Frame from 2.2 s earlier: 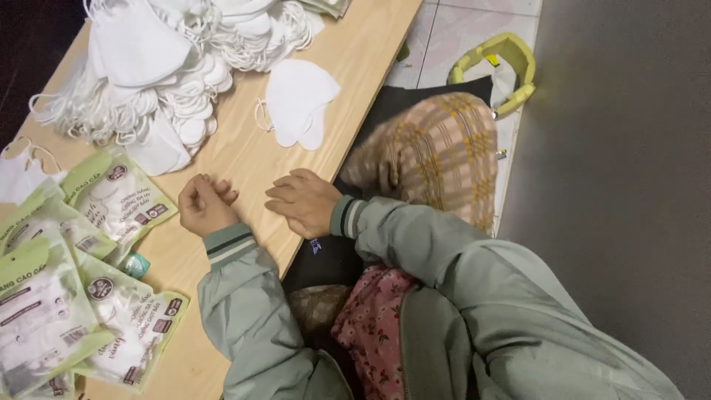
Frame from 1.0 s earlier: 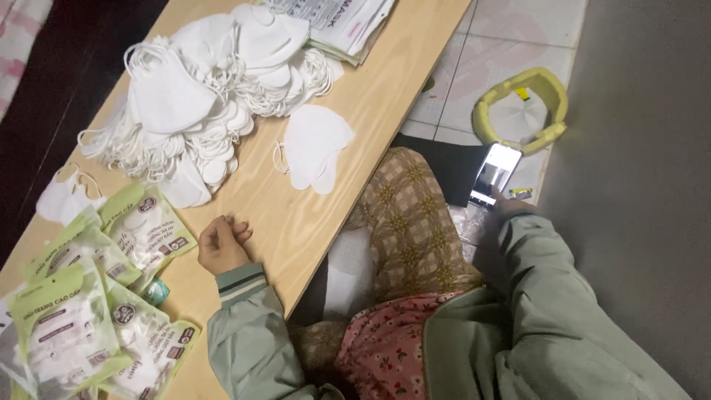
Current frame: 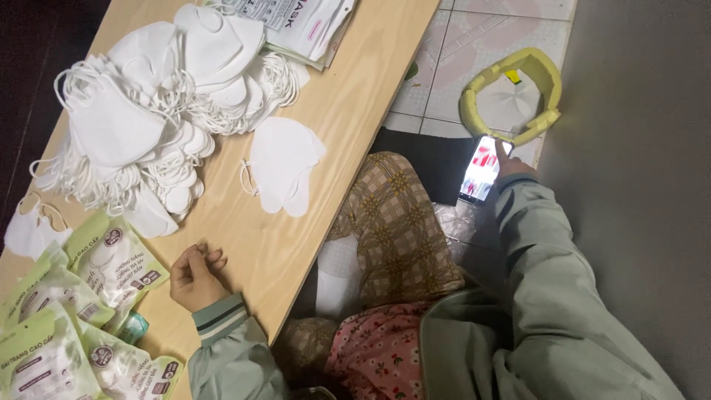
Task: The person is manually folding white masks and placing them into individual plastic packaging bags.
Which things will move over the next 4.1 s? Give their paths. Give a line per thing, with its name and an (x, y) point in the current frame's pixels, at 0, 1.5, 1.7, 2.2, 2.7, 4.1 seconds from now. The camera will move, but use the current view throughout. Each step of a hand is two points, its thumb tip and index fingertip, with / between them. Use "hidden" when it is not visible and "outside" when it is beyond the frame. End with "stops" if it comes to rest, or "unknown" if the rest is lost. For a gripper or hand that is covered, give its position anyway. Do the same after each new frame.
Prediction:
right hand: (497, 183)/(492, 141) (490, 148)/(497, 114) (437, 133)/(425, 105) (481, 191)/(486, 151) (487, 180)/(486, 141) (352, 169)/(343, 156)

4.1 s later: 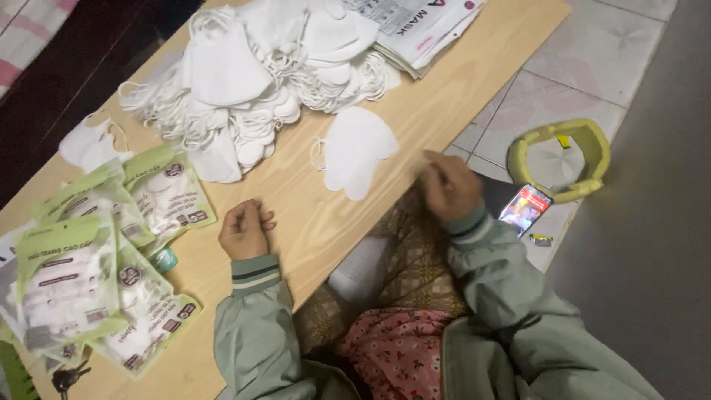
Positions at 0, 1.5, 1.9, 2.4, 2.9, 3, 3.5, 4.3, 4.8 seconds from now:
stack of white masks: (357, 150) (244, 191) (217, 198) (261, 192) (273, 205) (262, 213) (250, 211) (276, 200) (267, 202)
bunch of white masks: (337, 30) (337, 30) (337, 30) (337, 30) (337, 30) (337, 30) (324, 2) (333, 152) (320, 152)
left hand: (250, 207)/(252, 203) (202, 188)/(196, 183) (177, 202)/(180, 193) (222, 184)/(204, 173) (231, 192)/(232, 181) (225, 198)/(224, 189) (211, 197)/(213, 185) (242, 185)/(238, 173) (236, 187)/(233, 178)
right hand: (427, 168)/(425, 153) (248, 164)/(236, 145) (279, 126)/(269, 116) (262, 155)/(261, 151) (334, 71)/(319, 42) (364, 79)/(338, 13) outside (349, 130)/(351, 107) (321, 148)/(334, 121)

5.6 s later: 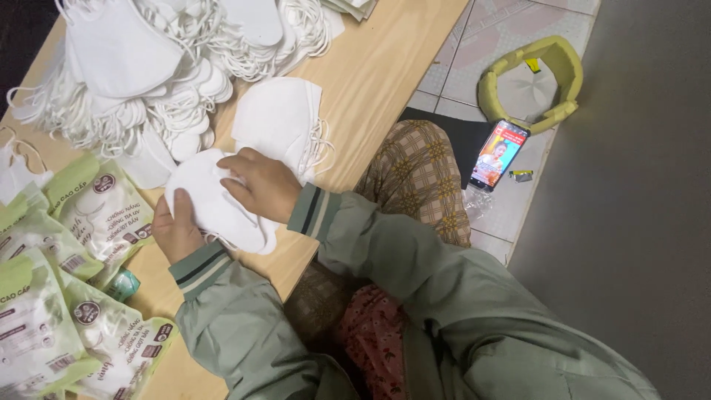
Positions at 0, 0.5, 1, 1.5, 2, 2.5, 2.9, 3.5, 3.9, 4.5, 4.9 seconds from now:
stack of white masks: (220, 203) (230, 203) (237, 206) (233, 207) (231, 207) (224, 205) (232, 208) (242, 210) (226, 216) (245, 201) (244, 205)
bunch of white masks: (278, 124) (272, 133) (264, 139) (270, 135) (274, 131) (274, 131) (270, 138) (278, 134) (278, 134) (278, 134) (272, 135)
left hand: (181, 190)/(185, 181) (190, 192)/(184, 182) (194, 193)/(191, 183) (194, 193)/(189, 183) (175, 189)/(183, 184) (194, 191)/(190, 181) (202, 193)/(166, 180) (198, 195)/(196, 190) (144, 212)/(193, 187) (194, 199)/(193, 194) (202, 196)/(179, 175)
right hand: (225, 182)/(219, 165) (285, 116)/(300, 69) (289, 97)/(286, 90) (296, 108)/(293, 95) (257, 125)/(251, 111) (208, 209)/(184, 183) (290, 127)/(297, 88) (276, 124)/(265, 97) (219, 207)/(200, 192) (300, 113)/(308, 80) (291, 128)/(293, 90)

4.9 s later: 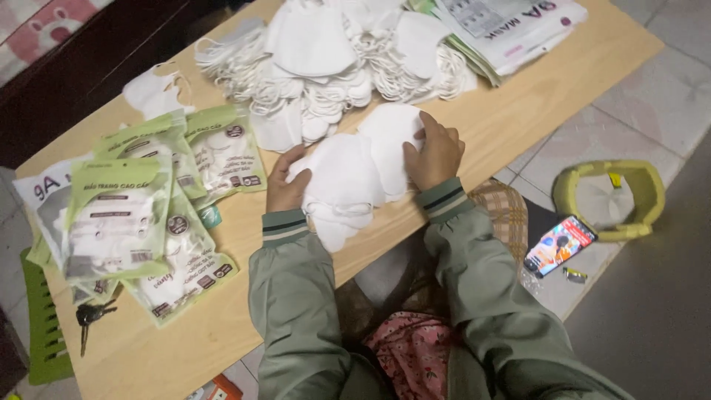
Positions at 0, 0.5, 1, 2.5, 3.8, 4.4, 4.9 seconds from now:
bunch of white masks: (391, 144) (387, 146) (384, 147) (257, 215) stops
left hand: (309, 170)/(300, 146) (311, 169)/(312, 156) (312, 169)/(314, 157) (320, 169)/(321, 160) (318, 169)/(322, 160) (318, 165)/(319, 159) (317, 169)/(319, 154)
right hand: (407, 145)/(422, 116) (410, 142)/(428, 112) (414, 139)/(429, 113) (413, 120)/(412, 100) (405, 121)/(421, 86) (380, 139)/(385, 121) (396, 144)/(400, 127)

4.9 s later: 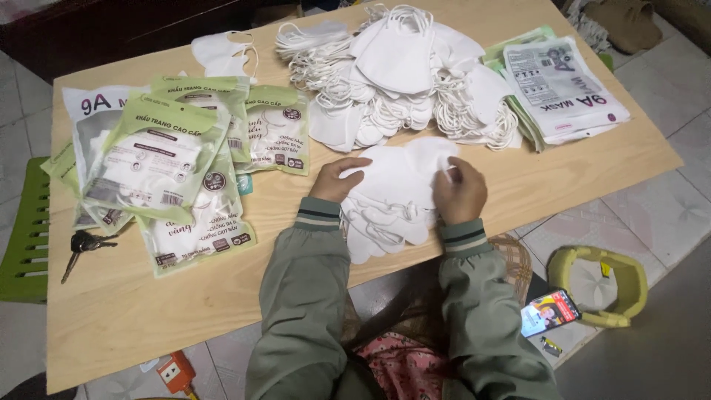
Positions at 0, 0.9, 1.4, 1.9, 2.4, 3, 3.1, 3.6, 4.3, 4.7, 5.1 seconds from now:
stack of white masks: (383, 203) (382, 204) (384, 204) (373, 196) (391, 206) (378, 178) (383, 180) (383, 169) (384, 171) (390, 170) (382, 171)
left hand: (362, 172)/(369, 159) (364, 169)/(363, 163) (362, 169)/(360, 152) (357, 163)/(350, 150) (371, 170)/(373, 160) (331, 155)/(343, 150) (345, 154)/(356, 167) (332, 152)/(352, 144) (344, 158)/(361, 145) (328, 153)/(360, 152) (334, 158)/(353, 154)
right hand: (441, 173)/(449, 159) (436, 182)/(459, 160) (467, 159)/(468, 158) (406, 188)/(398, 174) (404, 178)/(425, 145) (376, 193)/(397, 155) (380, 187)/(398, 166) (381, 193)/(411, 154) (377, 195)/(405, 163) (389, 180)/(403, 176) (376, 189)/(398, 173)

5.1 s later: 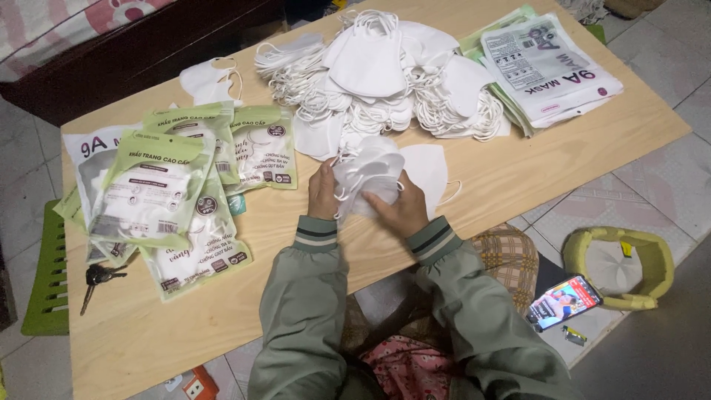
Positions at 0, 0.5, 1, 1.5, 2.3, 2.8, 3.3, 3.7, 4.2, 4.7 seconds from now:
stack of white masks: (369, 176) (377, 172) (371, 168) (365, 164) (367, 163) (368, 168) (370, 166) (360, 167) (348, 172) (353, 172)
left hand: (321, 169)/(341, 162) (360, 222)/(357, 157) (367, 205)/(360, 168) (367, 192)/(342, 147) (368, 188)/(344, 149) (368, 183)/(353, 158) (379, 194)/(361, 162) (362, 160)/(349, 143) (342, 150)/(349, 144) (343, 151)/(352, 144)
right hand: (362, 195)/(382, 176) (372, 185)/(390, 171) (369, 186)/(387, 174) (365, 192)/(393, 156) (399, 178)/(403, 174) (401, 191)/(402, 185) (367, 206)/(384, 164) (382, 188)/(392, 159) (388, 190)/(380, 172) (390, 186)/(382, 172)

